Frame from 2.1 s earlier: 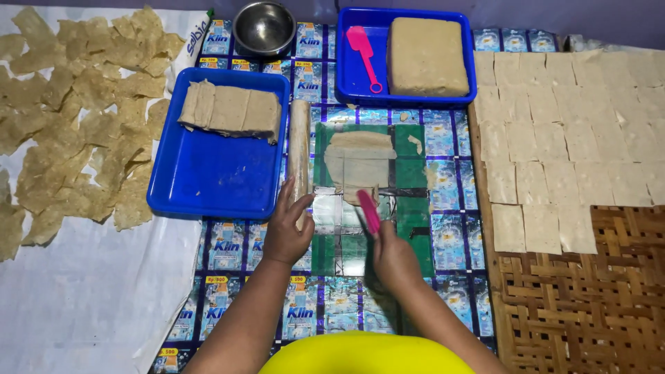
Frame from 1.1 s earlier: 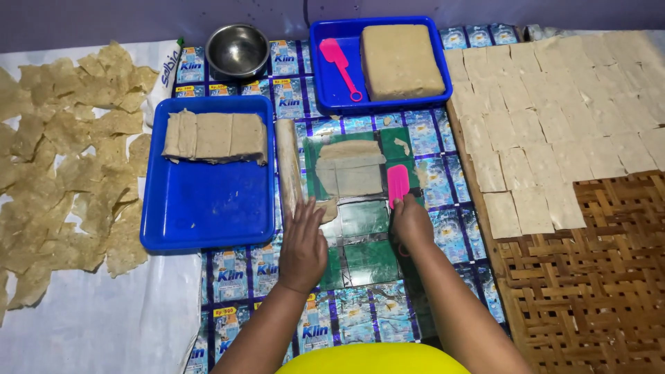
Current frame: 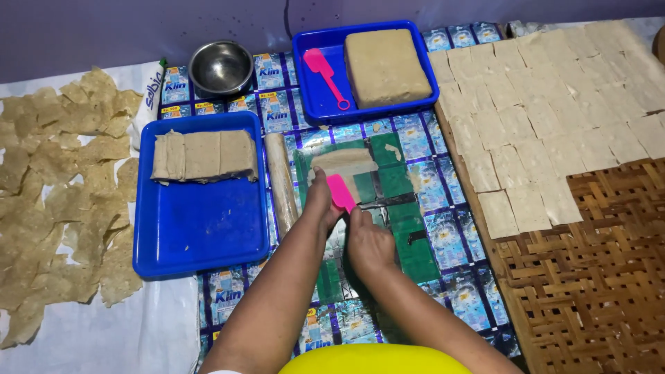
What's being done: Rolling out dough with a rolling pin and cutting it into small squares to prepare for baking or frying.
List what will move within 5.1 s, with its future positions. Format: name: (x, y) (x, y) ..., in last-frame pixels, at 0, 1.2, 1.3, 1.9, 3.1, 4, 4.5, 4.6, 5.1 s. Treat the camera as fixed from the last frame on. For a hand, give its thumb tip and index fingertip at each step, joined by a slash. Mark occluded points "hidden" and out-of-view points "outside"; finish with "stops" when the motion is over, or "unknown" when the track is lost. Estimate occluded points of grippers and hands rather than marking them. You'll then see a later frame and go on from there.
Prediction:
pink plastic spatula: (346, 203) (378, 221) stops
thin cut dough square: (343, 193) (459, 236) (493, 246) (593, 169) (578, 194) (573, 194) (568, 200) stops
left hand: (314, 166)/(337, 177) (446, 190)/(449, 220) (481, 205)/(478, 231) (521, 272)/(522, 263) (525, 276)/(525, 265) (524, 275)/(524, 265) (521, 274)/(524, 265) (521, 269)/(521, 261) (393, 248)/(397, 235)
right hand: (359, 227)/(358, 212) (512, 233)/(484, 234) (549, 243)/(523, 242) (661, 174)/(618, 165) (644, 198)/(610, 204) (632, 202)/(613, 203) (634, 224)/(623, 218) (619, 232)/(610, 224) (424, 232)/(428, 238)

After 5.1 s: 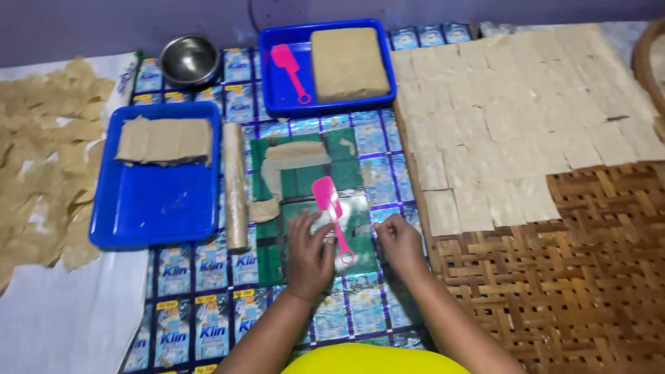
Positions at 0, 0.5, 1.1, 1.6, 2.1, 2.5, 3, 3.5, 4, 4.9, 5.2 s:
pink plastic spatula: (332, 216) (323, 207) (294, 189) (278, 175) (309, 182) (322, 165) (331, 142) (312, 163) (324, 175) (282, 254) (282, 254)
plastic-wrapped rolling pin: (236, 187) (236, 187) (236, 187) (236, 187) (236, 187) (236, 187) (236, 187) (236, 187) (235, 186) (285, 182) (297, 174)
flattened dough piece: (292, 157) (292, 157) (291, 158) (295, 157) (295, 156) (296, 156) (300, 158) (289, 165) (289, 168) (275, 158) (281, 164)
left hand: (333, 238)/(336, 226) (246, 245)/(240, 225) (239, 243)/(233, 221) (241, 247)/(231, 221) (241, 246)/(231, 221) (240, 246)/(231, 223) (243, 245)/(235, 221) (242, 247)/(234, 221) (243, 234)/(222, 209) (254, 209)/(252, 178) (274, 179)/(267, 159)
right hand: (375, 227)/(381, 234) (330, 230)/(335, 220) (305, 207)/(301, 194) (287, 194)/(282, 174) (323, 188)/(321, 184) (330, 169)/(335, 169) (338, 142)/(337, 140) (336, 168)/(308, 158) (337, 187)/(323, 172) (300, 159)/(312, 150) (316, 149)/(328, 156)

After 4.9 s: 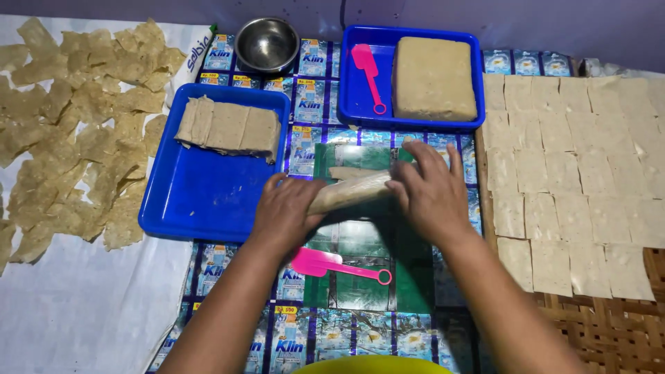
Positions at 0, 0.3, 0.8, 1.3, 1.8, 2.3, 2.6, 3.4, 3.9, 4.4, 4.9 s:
plastic-wrapped rolling pin: (350, 192) (359, 180) (361, 181) (360, 180) (359, 187) (357, 205) (357, 215) (355, 176) (355, 193) (354, 212) (351, 183)
flattened dough piece: (356, 173) (358, 178) (360, 185) (362, 190) (360, 188) (359, 191) (362, 190) (360, 193) (357, 186) (357, 191) (355, 195)
left hand: (319, 220)/(324, 187) (342, 189)/(338, 167) (325, 158)/(323, 161) (322, 158)/(321, 161) (323, 172)/(319, 150) (322, 202)/(319, 180) (319, 224)/(317, 199) (327, 132)/(316, 114) (322, 176)/(319, 156) (320, 219)/(316, 195) (321, 148)/(314, 131)
right hand: (385, 180)/(398, 170) (391, 163)/(400, 171) (393, 163)/(398, 170) (393, 161)/(398, 166) (393, 169)/(393, 148) (386, 203)/(400, 175) (388, 229)/(401, 199) (382, 134)/(393, 109) (382, 176)/(396, 152) (380, 224)/(401, 191) (375, 147)/(386, 124)

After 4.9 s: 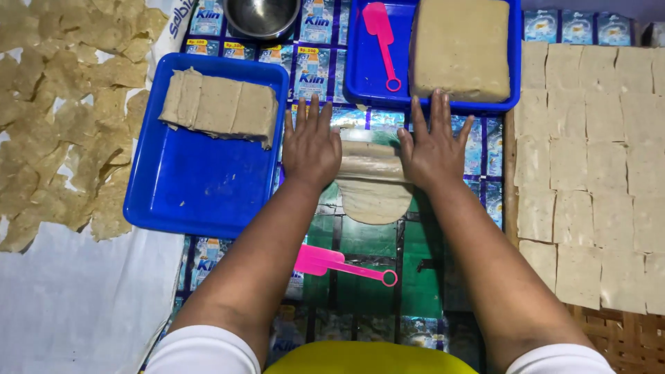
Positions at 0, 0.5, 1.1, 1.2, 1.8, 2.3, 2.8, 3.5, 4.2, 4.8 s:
pink plastic spatula: (340, 266) (340, 266) (340, 266) (340, 266) (340, 266) (340, 266) (340, 266) (356, 269) (474, 179) (458, 170)
plastic-wrapped rolling pin: (369, 166) (372, 168) (373, 193) (371, 197) (369, 209) (375, 167) (365, 200) (307, 165) (293, 169) (293, 169)
flattened dough piece: (373, 187) (374, 174) (374, 173) (373, 172) (373, 179) (375, 193) (369, 177) (373, 183) stops
left hand: (336, 129)/(328, 106) (335, 147)/(332, 118) (332, 170)/(328, 137) (331, 178)/(329, 147) (332, 200)/(326, 172) (336, 109)/(319, 82) (350, 198)/(339, 165) (307, 226)/(298, 197) (306, 233)/(303, 208) (306, 232)/(304, 207)
right hand: (400, 130)/(416, 99) (401, 142)/(413, 116) (408, 169)/(427, 143) (407, 178)/(428, 152) (403, 202)/(424, 173) (411, 107)/(428, 76) (398, 198)/(407, 169) (346, 275)/(340, 263) (460, 180)/(460, 182) (443, 172)/(446, 176)

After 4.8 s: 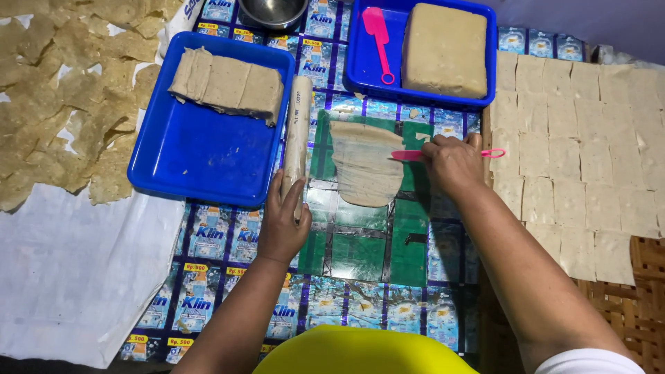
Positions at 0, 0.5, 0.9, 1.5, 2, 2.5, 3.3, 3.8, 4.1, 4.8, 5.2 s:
pink plastic spatula: (439, 155) (422, 151) (402, 150) (408, 178) (392, 248) (391, 227) (375, 209) (343, 229) (341, 219) (381, 182) (459, 193)
right hand: (427, 155)/(430, 159) (406, 153)/(411, 156) (388, 152)/(391, 153) (400, 173)/(411, 175) (389, 236)/(400, 234) (389, 214)/(399, 210) (373, 196)/(383, 194) (339, 217)/(349, 215) (341, 205)/(351, 202) (377, 179)/(384, 175) (445, 192)/(441, 193)

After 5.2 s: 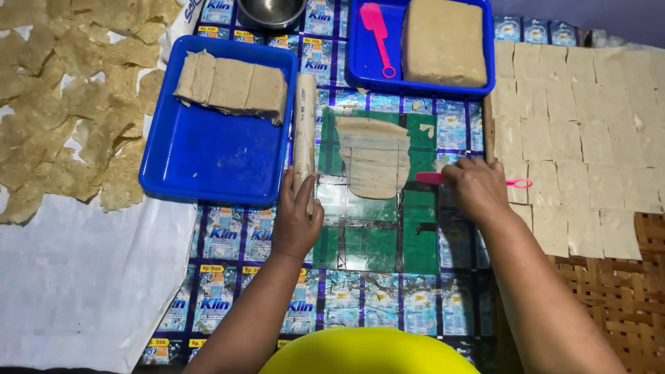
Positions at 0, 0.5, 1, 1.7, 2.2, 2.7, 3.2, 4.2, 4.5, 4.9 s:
pink plastic spatula: (465, 181) (436, 172) (402, 171) (433, 224) (442, 204) (436, 152) (417, 221) (339, 218) (374, 222) (389, 203)
small dough scrap: hidden hidden hidden hidden hidden hidden hidden (353, 214) (324, 216) (324, 216)
right hand: (451, 180)/(447, 182) (419, 175)/(423, 179) (385, 176)/(386, 176) (423, 224)/(412, 209) (422, 198)/(419, 195) (434, 146)/(434, 145) (413, 210)/(413, 218) (344, 230)/(342, 216) (374, 219)/(376, 222) (387, 203)/(392, 206)

